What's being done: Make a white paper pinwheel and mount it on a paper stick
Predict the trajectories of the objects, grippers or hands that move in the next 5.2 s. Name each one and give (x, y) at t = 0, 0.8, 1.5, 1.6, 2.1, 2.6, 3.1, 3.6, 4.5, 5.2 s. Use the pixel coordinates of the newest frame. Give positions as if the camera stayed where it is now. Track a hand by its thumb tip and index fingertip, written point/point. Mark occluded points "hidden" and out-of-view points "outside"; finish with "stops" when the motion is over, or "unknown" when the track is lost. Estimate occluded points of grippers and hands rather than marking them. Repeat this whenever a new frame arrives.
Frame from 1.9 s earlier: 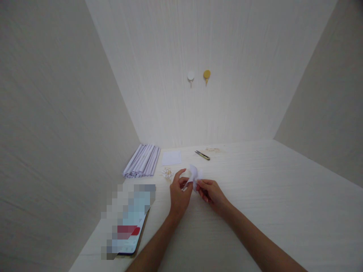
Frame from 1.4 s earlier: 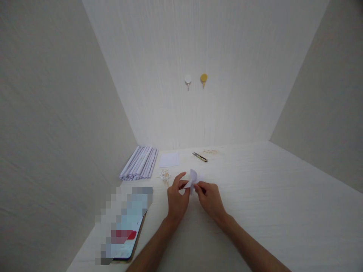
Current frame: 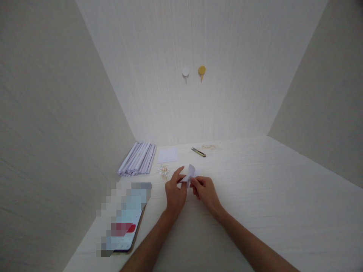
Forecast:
left hand: (184, 182)/(185, 167) (184, 182)/(185, 168) (184, 180)/(182, 172) (185, 181)/(183, 172) (186, 182)/(184, 175) (185, 183)/(184, 175) (186, 182)/(184, 175) (187, 181)/(188, 175) (188, 181)/(189, 174) (191, 182)/(194, 174)

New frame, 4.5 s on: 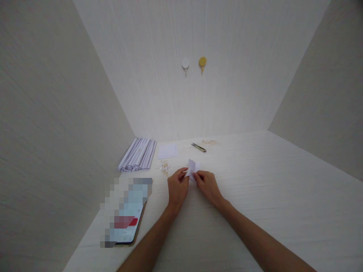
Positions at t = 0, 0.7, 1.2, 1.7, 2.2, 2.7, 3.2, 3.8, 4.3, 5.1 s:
white paper pinwheel: (192, 169) (193, 170) (194, 171) (190, 168) (192, 170) (193, 171) (195, 172) (193, 171) (194, 172) (200, 166)
left hand: (189, 175)/(190, 168) (191, 176)/(195, 168) (192, 178)/(195, 170) (187, 171)/(189, 166) (188, 172)/(191, 167) (191, 175)/(192, 169) (194, 178)/(195, 170) (192, 173)/(192, 171) (191, 175)/(189, 171) (186, 168)/(181, 166)
right hand: (194, 174)/(196, 184) (196, 172)/(194, 179) (196, 173)/(194, 179) (193, 172)/(192, 180) (193, 175)/(196, 167) (193, 176)/(195, 170) (194, 173)/(197, 173) (192, 176)/(194, 172) (191, 177)/(192, 173) (197, 168)/(196, 165)

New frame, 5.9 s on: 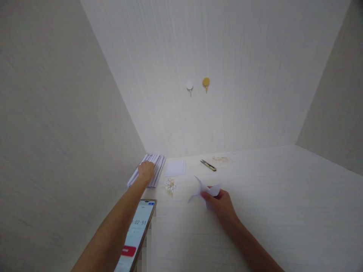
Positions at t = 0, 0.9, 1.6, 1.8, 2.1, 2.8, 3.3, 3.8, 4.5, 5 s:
white paper pinwheel: (204, 191) (216, 193) (213, 193) (213, 194) (213, 190) (211, 189) (206, 187) (205, 189) (205, 189) (197, 179)
rolled white paper stick: hidden (188, 218) (185, 233) (185, 233) (185, 233) (186, 231) (185, 231) (186, 232) (187, 233) (188, 224)
left hand: (151, 168)/(152, 168) (194, 209)/(192, 195) (193, 209)/(197, 196) (197, 214)/(197, 196) (197, 214)/(198, 198) (198, 215)/(199, 201) (196, 215)/(201, 204) (198, 216)/(202, 202) (199, 217)/(204, 204) (194, 208)/(196, 201)
right hand: (201, 193)/(201, 190) (215, 197)/(213, 193) (210, 194)/(210, 192) (211, 193)/(209, 191) (211, 191)/(212, 192) (209, 190)/(211, 189) (207, 190)/(207, 188) (206, 189)/(207, 192) (207, 188)/(211, 192) (208, 187)/(207, 184)

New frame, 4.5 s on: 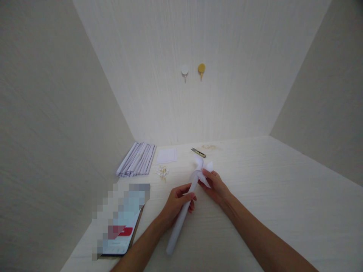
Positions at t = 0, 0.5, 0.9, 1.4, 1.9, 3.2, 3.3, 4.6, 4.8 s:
white paper pinwheel: (200, 170) (192, 162) (178, 156) (172, 160) (172, 162) (186, 169) (186, 168) (182, 167) (181, 167)
rolled white paper stick: (184, 208) (184, 201) (180, 192) (181, 197) (180, 200) (180, 213) (180, 212) stops
left hand: (196, 194)/(198, 184) (190, 187)/(191, 182) (182, 179)/(182, 177) (181, 181)/(177, 172) (179, 179)/(177, 172) (188, 189)/(189, 178) (188, 188)/(189, 178) (184, 184)/(184, 176) (185, 183)/(185, 175)
right hand: (202, 169)/(205, 173) (203, 168)/(201, 166) (180, 194)/(187, 194) (181, 201)/(189, 201) (188, 184)/(191, 180) (198, 179)/(202, 162) (199, 179)/(202, 162) (199, 175)/(193, 174) (199, 176)/(193, 174)

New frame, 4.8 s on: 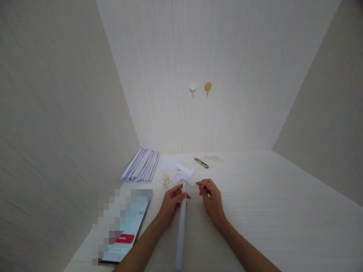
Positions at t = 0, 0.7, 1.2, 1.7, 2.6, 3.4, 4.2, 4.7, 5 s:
white paper pinwheel: (185, 176) (194, 180) (189, 176) (193, 179) (201, 183) (169, 171) (274, 151) stops
rolled white paper stick: (182, 219) (179, 223) (180, 220) (180, 223) (181, 224) (181, 198) (297, 165) (301, 168) (305, 170)
left hand: (188, 193)/(188, 185) (191, 199)/(191, 188) (188, 194)/(189, 189) (191, 198)/(190, 188) (196, 205)/(197, 194) (181, 187)/(179, 191) (188, 193)/(186, 191) (191, 191)/(188, 191) (191, 190)/(188, 192)
right hand: (202, 186)/(196, 184) (206, 186)/(207, 173) (203, 187)/(200, 187) (210, 187)/(212, 172) (202, 184)/(205, 177) (183, 209)/(188, 206) (303, 174)/(299, 172) (298, 171)/(296, 171) (299, 170)/(297, 171)

